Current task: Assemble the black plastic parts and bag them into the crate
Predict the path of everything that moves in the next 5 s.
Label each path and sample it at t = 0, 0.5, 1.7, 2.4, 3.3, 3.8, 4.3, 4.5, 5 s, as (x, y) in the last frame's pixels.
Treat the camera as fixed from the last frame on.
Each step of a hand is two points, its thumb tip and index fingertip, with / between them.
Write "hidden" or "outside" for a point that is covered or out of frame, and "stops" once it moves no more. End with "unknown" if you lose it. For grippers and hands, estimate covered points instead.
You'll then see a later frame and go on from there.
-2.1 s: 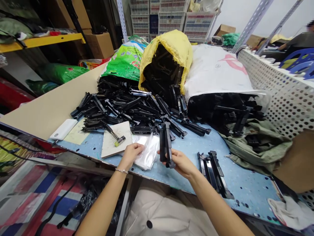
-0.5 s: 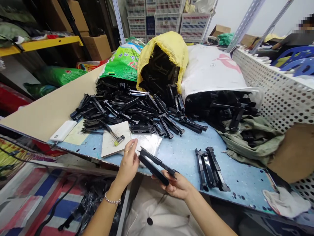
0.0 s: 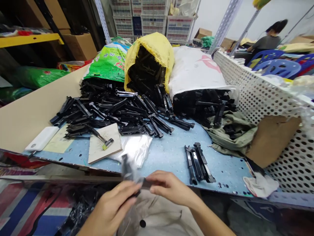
pair of black plastic parts: (193, 164) (185, 163) (145, 143) (141, 159) hidden hidden hidden hidden hidden
pair of black plastic parts: (204, 163) (204, 163) (204, 163) (204, 163) (202, 152) (183, 155) (153, 131) (144, 131) (155, 140)
left hand: (132, 201)/(141, 187) (121, 213)/(115, 218) (126, 146)/(124, 150) (137, 170)/(148, 153) unknown
right hand: (155, 185)/(150, 180) (190, 168)/(188, 158) (146, 146)/(146, 150) (143, 160)/(141, 160) (191, 159)/(190, 157) (187, 160)/(188, 163) (151, 149)/(149, 147) (142, 147)/(141, 147) (158, 149)/(157, 146)

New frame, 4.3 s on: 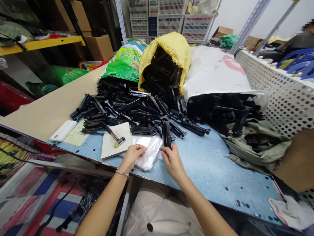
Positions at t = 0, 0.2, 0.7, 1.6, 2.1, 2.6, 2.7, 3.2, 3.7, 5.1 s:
pair of black plastic parts: (167, 135) (157, 134) (169, 145) (160, 153) (118, 199) hidden hidden hidden hidden hidden
pair of black plastic parts: (176, 128) (176, 128) (176, 128) (176, 128) (176, 128) (183, 137) (176, 143) (182, 171) (180, 159) (200, 171)
pair of black plastic parts: hidden hidden hidden hidden hidden hidden hidden (180, 128) (180, 128) (177, 152)
clear plastic bag: (148, 151) (144, 155) (150, 152) (156, 149) (122, 187) hidden hidden hidden hidden hidden
left hand: (148, 149)/(147, 152) (148, 149)/(147, 152) (145, 150)/(151, 146) (155, 175)/(167, 160) (118, 212)/(129, 196) (144, 188)/(144, 186) (158, 169)/(158, 164) (189, 160)/(183, 146) (181, 146)/(180, 145) (182, 142)/(180, 140)
right hand: (162, 153)/(159, 150) (152, 149)/(151, 150) (170, 154)/(168, 150) (165, 157)/(166, 157) (169, 139)/(163, 138) (186, 146)/(183, 142) (182, 158)/(180, 150) (187, 157)/(187, 154) (187, 182)/(183, 178) (186, 170)/(182, 169)

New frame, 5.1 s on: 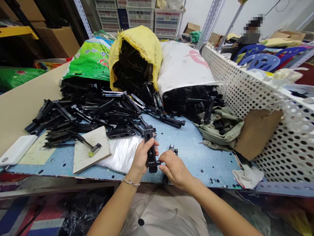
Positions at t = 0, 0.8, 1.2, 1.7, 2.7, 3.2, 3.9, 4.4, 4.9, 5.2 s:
pair of black plastic parts: (172, 155) (172, 155) (172, 155) (172, 155) (172, 155) (184, 153) (188, 158) stops
pair of black plastic parts: (151, 149) (164, 139) (165, 137) (168, 160) (176, 164) (175, 155) stops
pair of black plastic parts: hidden hidden hidden hidden hidden hidden (160, 143) (155, 151) (158, 157) (160, 156)
pair of black plastic parts: hidden hidden hidden hidden hidden hidden hidden (150, 125) (150, 125) (158, 121)
left hand: (155, 139)/(155, 137) (169, 141)/(169, 127) (166, 140)/(168, 129) (155, 174)/(168, 169) (167, 153)/(163, 143) (180, 167)/(177, 152) (164, 138)/(153, 131) (159, 146)/(152, 134) (158, 152)/(159, 146) (160, 151)/(158, 142)
right hand: (161, 165)/(158, 164) (162, 157)/(161, 165) (162, 158)/(162, 168) (173, 141)/(175, 151) (154, 145)/(154, 149) (183, 154)/(181, 146) (167, 155)/(163, 149) (162, 145)/(162, 144) (156, 136)/(157, 138) (161, 125)/(161, 128)

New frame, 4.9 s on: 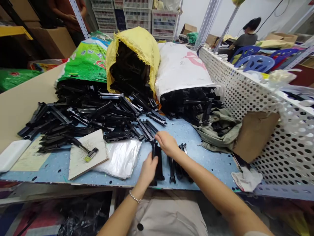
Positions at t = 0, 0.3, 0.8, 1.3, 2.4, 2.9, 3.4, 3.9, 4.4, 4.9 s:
pair of black plastic parts: (186, 163) (186, 163) (186, 163) (186, 163) (186, 163) (186, 163) (186, 163) (196, 161) stops
pair of black plastic parts: (175, 168) (175, 168) (175, 168) (175, 168) (175, 168) (175, 168) (175, 168) (187, 166) stops
pair of black plastic parts: (157, 163) (159, 160) (171, 162) stops
pair of black plastic parts: (149, 129) (156, 124) (155, 164) (146, 159) (159, 166) stops
pair of black plastic parts: hidden hidden hidden hidden (157, 159) (150, 160) (151, 162) (147, 169) (147, 164) (144, 146)
left hand: (157, 156)/(157, 150) (159, 155)/(157, 145) (159, 148)/(161, 143) (147, 148)/(148, 146) (162, 151)/(161, 152) (153, 152)/(155, 153) (154, 160)/(152, 152) (148, 158)/(150, 157) (132, 164)/(134, 164) (123, 158)/(122, 162)
right hand: (155, 140)/(156, 142) (160, 128)/(160, 131) (164, 148)/(164, 145) (156, 169)/(156, 170) (164, 140)/(162, 137) (157, 171)/(158, 179) (161, 172)/(160, 179) (188, 160)/(184, 148) (157, 179)/(154, 163) (148, 159)/(146, 158)

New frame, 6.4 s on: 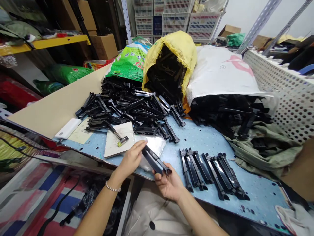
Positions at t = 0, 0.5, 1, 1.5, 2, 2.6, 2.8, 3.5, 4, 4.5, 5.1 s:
pair of black plastic parts: (189, 170) (189, 170) (185, 170) (179, 165) (161, 154) (163, 152) (168, 153) (164, 153) (164, 168) (169, 171) (168, 169)
pair of black plastic parts: (155, 161) (133, 173) (107, 202) hidden hidden hidden hidden hidden hidden hidden hidden
clear plastic bag: (150, 151) (138, 168) (107, 199) hidden hidden hidden hidden hidden hidden hidden hidden
clear plastic bag: hidden hidden (147, 154) (152, 152) (147, 159) (145, 151) (150, 155) (147, 156) (151, 152) (156, 150) (155, 153)
left hand: (140, 153)/(149, 143) (131, 187)/(140, 180) (123, 206)/(121, 209) (152, 155)/(150, 159) (148, 156)/(148, 157) (154, 161)/(152, 147) (150, 155)/(151, 157) (138, 154)/(141, 154) (145, 162)/(152, 144) (147, 162)/(153, 143) (147, 175)/(154, 157)
right hand: (163, 162)/(155, 171) (156, 189)/(149, 177) (193, 178)/(192, 172) (181, 169)/(179, 164) (163, 160)/(159, 157) (163, 158)/(159, 154) (167, 159)/(163, 154) (164, 158)/(162, 157) (164, 175)/(164, 175) (172, 175)/(168, 177) (166, 169)/(161, 170)

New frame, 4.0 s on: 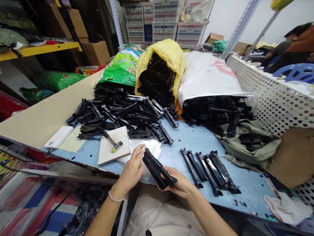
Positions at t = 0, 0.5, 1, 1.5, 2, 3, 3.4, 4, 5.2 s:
pair of black plastic parts: (193, 167) (193, 167) (193, 167) (193, 167) (187, 165) (159, 153) (157, 150) (155, 169) hidden
pair of black plastic parts: (158, 168) (163, 171) (162, 169) (120, 217) hidden hidden hidden hidden hidden
clear plastic bag: (146, 154) (151, 152) (150, 155) (121, 212) hidden hidden hidden hidden hidden
left hand: (140, 165)/(147, 147) (142, 164)/(147, 145) (142, 177)/(148, 158) (124, 219)/(129, 207) (136, 189)/(133, 197) (150, 160)/(148, 162) (136, 160)/(142, 161) (143, 176)/(154, 158) (137, 190)/(134, 198)
right hand: (160, 176)/(159, 176) (167, 175)/(164, 177) (161, 170)/(157, 171) (175, 173)/(172, 166) (192, 171)/(190, 164) (159, 164)/(157, 163) (159, 159)/(158, 158) (159, 174)/(156, 176) (216, 181)/(214, 173)

